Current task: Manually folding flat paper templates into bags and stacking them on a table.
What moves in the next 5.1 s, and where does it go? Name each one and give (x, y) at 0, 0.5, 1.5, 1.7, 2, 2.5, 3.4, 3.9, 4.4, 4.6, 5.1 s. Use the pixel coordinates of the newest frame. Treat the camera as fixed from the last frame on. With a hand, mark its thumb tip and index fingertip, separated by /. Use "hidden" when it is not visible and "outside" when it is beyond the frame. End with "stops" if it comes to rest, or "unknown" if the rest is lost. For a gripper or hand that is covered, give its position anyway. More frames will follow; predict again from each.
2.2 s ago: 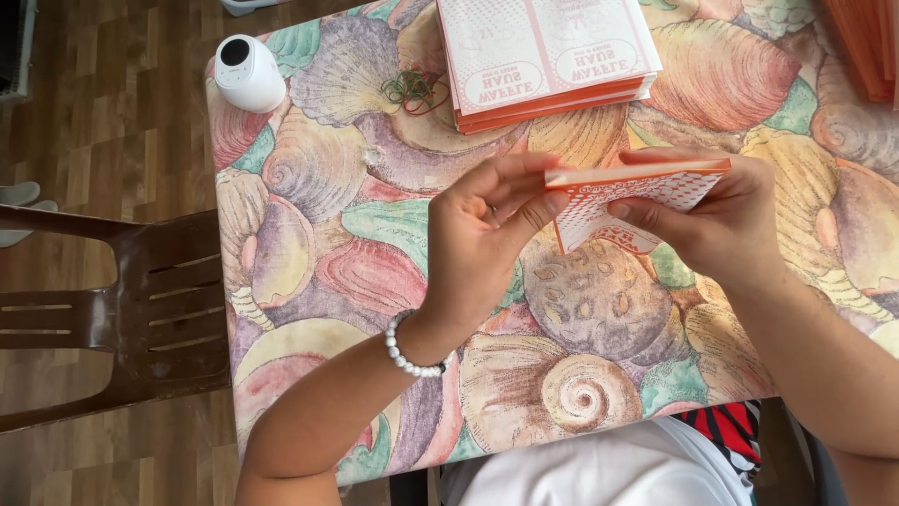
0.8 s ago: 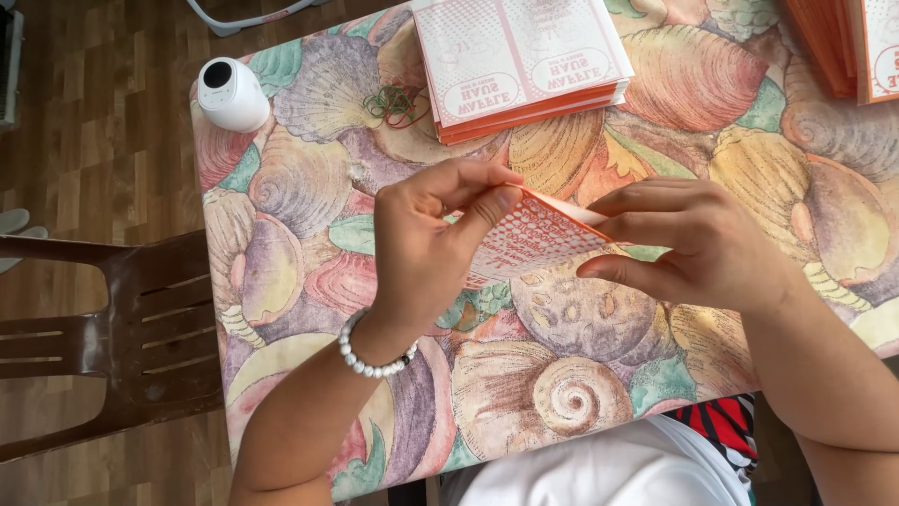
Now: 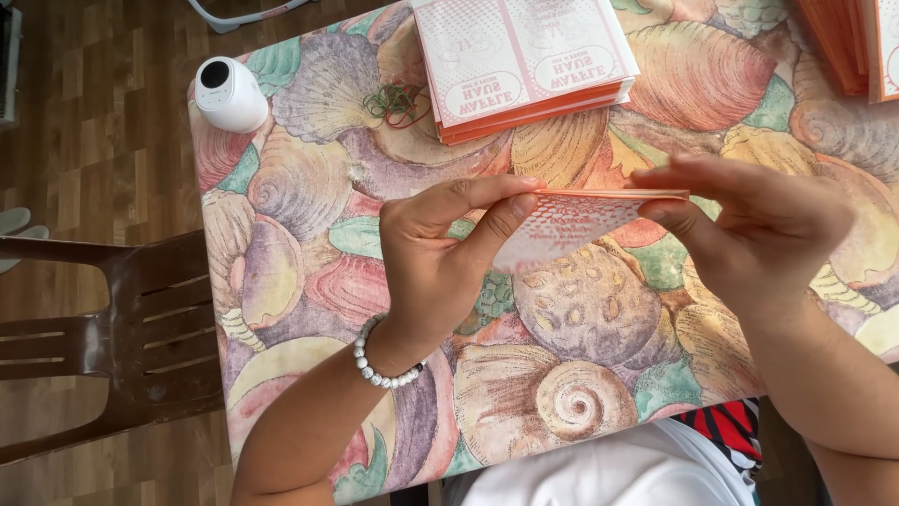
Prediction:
folded orange and white paper bag: (576, 222) (536, 227) (566, 225) (571, 221) (593, 272) (565, 218) (609, 217) (603, 212) stops
left hand: (525, 201)/(523, 186) (519, 208)/(524, 198) (513, 211)/(509, 206) (522, 206)/(521, 194) (539, 213)/(534, 197) (515, 184)/(509, 174) (546, 253)/(561, 232) (551, 267)/(556, 212) (554, 272)/(548, 207) stops
right hand: (648, 208)/(674, 166) (576, 270)/(570, 225) (649, 201)/(658, 195) (664, 192)/(682, 189) (684, 181)/(694, 165) (502, 247)/(528, 218) (586, 284)/(571, 277) (608, 269)/(581, 265) (659, 278)/(642, 252) (659, 276)/(649, 246) (661, 274)/(649, 243)

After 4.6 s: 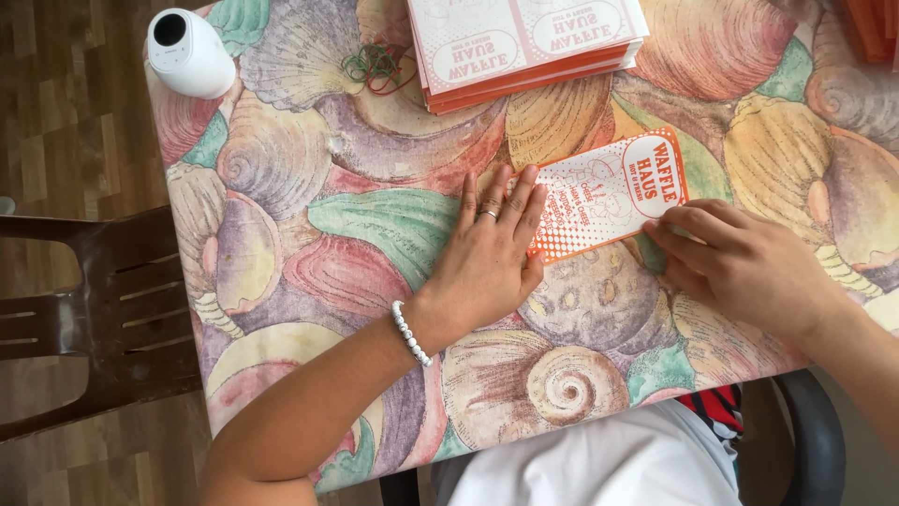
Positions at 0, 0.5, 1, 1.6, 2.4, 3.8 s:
folded orange and white paper bag: (601, 194) (601, 194) (605, 194) (590, 196) (600, 190) outside
left hand: (545, 255)/(545, 186) (546, 255)/(544, 184) (556, 254)/(548, 185) (543, 254)/(543, 183) (553, 255)/(550, 183) (550, 221)/(513, 135)
right hand: (661, 261)/(651, 228) (663, 259)/(652, 225) (668, 260)/(657, 224) (574, 179)/(558, 166) (650, 251)/(632, 236) outside

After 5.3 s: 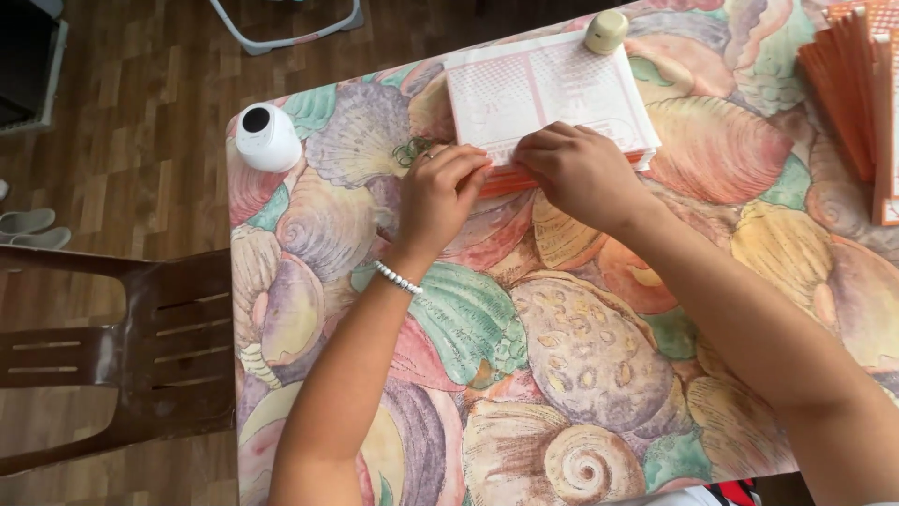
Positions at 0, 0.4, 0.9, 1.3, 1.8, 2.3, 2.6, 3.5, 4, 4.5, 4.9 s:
flat white printed paper template: (548, 101) (549, 96) (548, 97) (549, 97) (550, 97) (552, 97) (550, 97) (550, 99) (540, 132) (535, 133) (548, 135)
small cream bottle: (605, 32) (605, 32) (605, 32) (605, 32) (605, 32) (605, 32) (605, 32) (605, 32) (605, 32) (585, 46) (592, 52)
left hand: (492, 170)/(491, 167) (486, 155)/(462, 127) (482, 160)/(482, 155) (482, 157)/(457, 135) (481, 158)/(447, 138) (483, 163)/(480, 160) (482, 161)/(484, 157) (499, 176)/(514, 154) (501, 176)/(490, 175) (462, 148)/(451, 122) (469, 159)/(462, 149)
right hand: (526, 166)/(520, 163) (523, 157)/(528, 152) (521, 165)/(514, 151) (521, 172)/(512, 160) (519, 161)/(522, 160) (528, 136)/(533, 145) (524, 152)/(526, 152) (526, 146)/(526, 101) (516, 203)/(502, 161) (594, 44)/(591, 39) (613, 135)/(637, 62)

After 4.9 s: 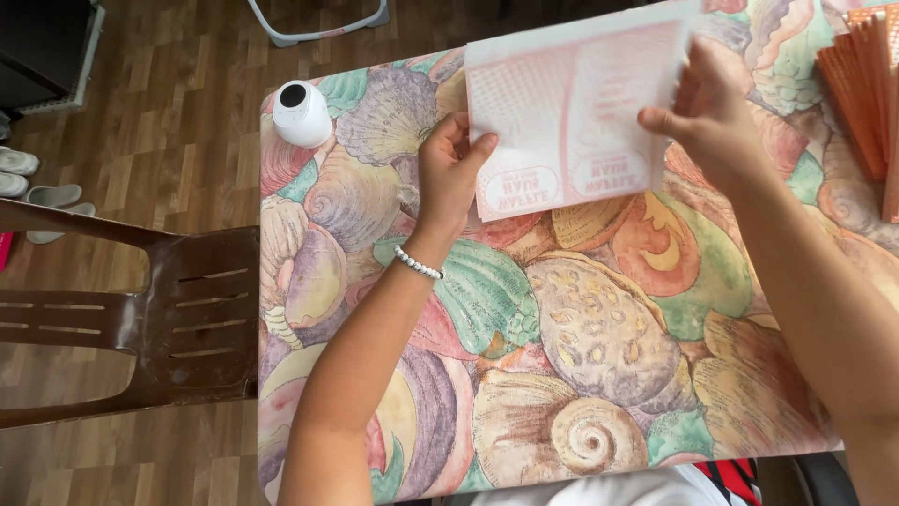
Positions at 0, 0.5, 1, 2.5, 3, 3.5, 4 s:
flat white printed paper template: (573, 119) (626, 161) (634, 166) (629, 164) (644, 212) (628, 314) (629, 308)
left hand: (498, 136)/(492, 126) (530, 160)/(525, 165) (537, 171)/(528, 186) (534, 178)/(531, 176) (557, 242)/(542, 266) (540, 243)/(545, 230) (543, 245)/(545, 245)
right hand: (638, 117)/(665, 49) (669, 185)/(684, 161) (683, 180)/(698, 158) (686, 155)/(772, 76) (655, 155)/(660, 174) (598, 244)/(591, 244) (597, 240)/(593, 235)

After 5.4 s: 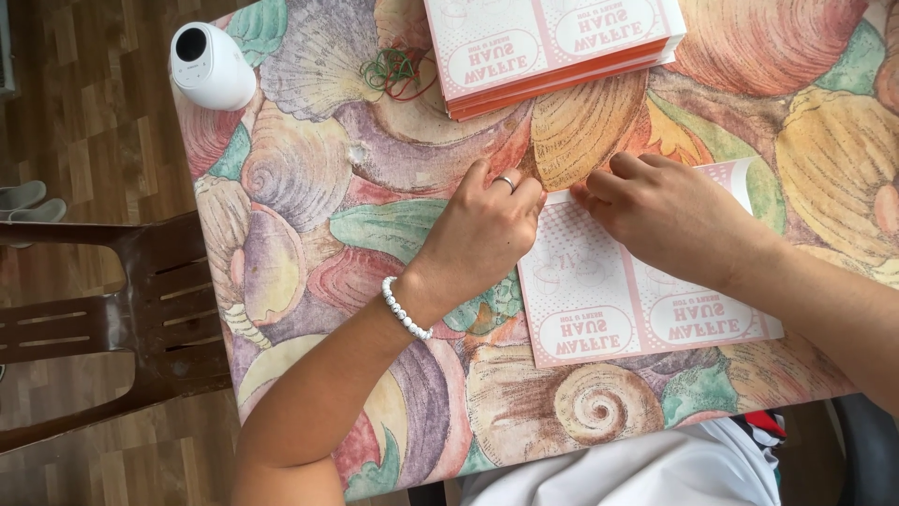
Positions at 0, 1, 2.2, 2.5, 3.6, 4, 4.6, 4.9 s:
left hand: (527, 198)/(515, 223) (546, 234)/(567, 192) (560, 227)/(578, 193) (573, 219)/(619, 173) (606, 214)/(645, 179) (614, 216)/(649, 179) (535, 222)/(565, 196) (538, 221)/(564, 201)
right hand: (609, 206)/(581, 191) (608, 207)/(596, 202) (675, 192)/(643, 185) (702, 183)/(663, 174) (742, 190)/(699, 171) (679, 199)/(665, 175) (632, 224)/(609, 209) (719, 197)/(702, 189)

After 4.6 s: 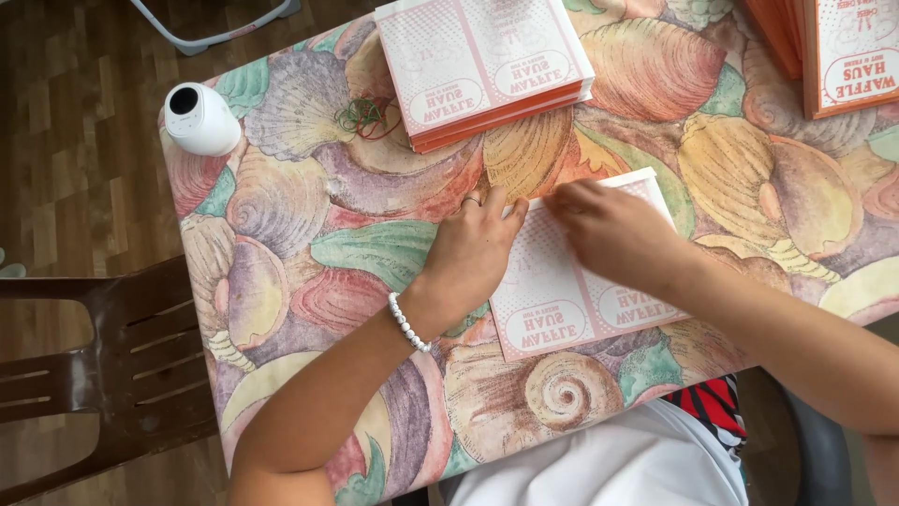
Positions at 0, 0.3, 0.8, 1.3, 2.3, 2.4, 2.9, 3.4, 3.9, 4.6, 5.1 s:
flat white printed paper template: (583, 270) (588, 268) (592, 271) (669, 192) (627, 204) (627, 199) (581, 270) (587, 269) stops
left hand: (494, 229)/(517, 206) (497, 229)/(517, 211) (598, 227)/(590, 177) (593, 170)/(576, 179) (575, 178)/(560, 196) (585, 192)/(572, 205) (502, 224)/(486, 189) (504, 244)/(494, 205) stops
right hand: (575, 226)/(556, 216) (642, 200)/(629, 195) (656, 188)/(636, 177) outside/(798, 64) (569, 138)/(566, 126) (574, 114)/(570, 120) (503, 184)/(500, 180) (503, 187)/(499, 182) (504, 195)/(499, 185) (537, 208)/(543, 212) (534, 208)/(528, 210)

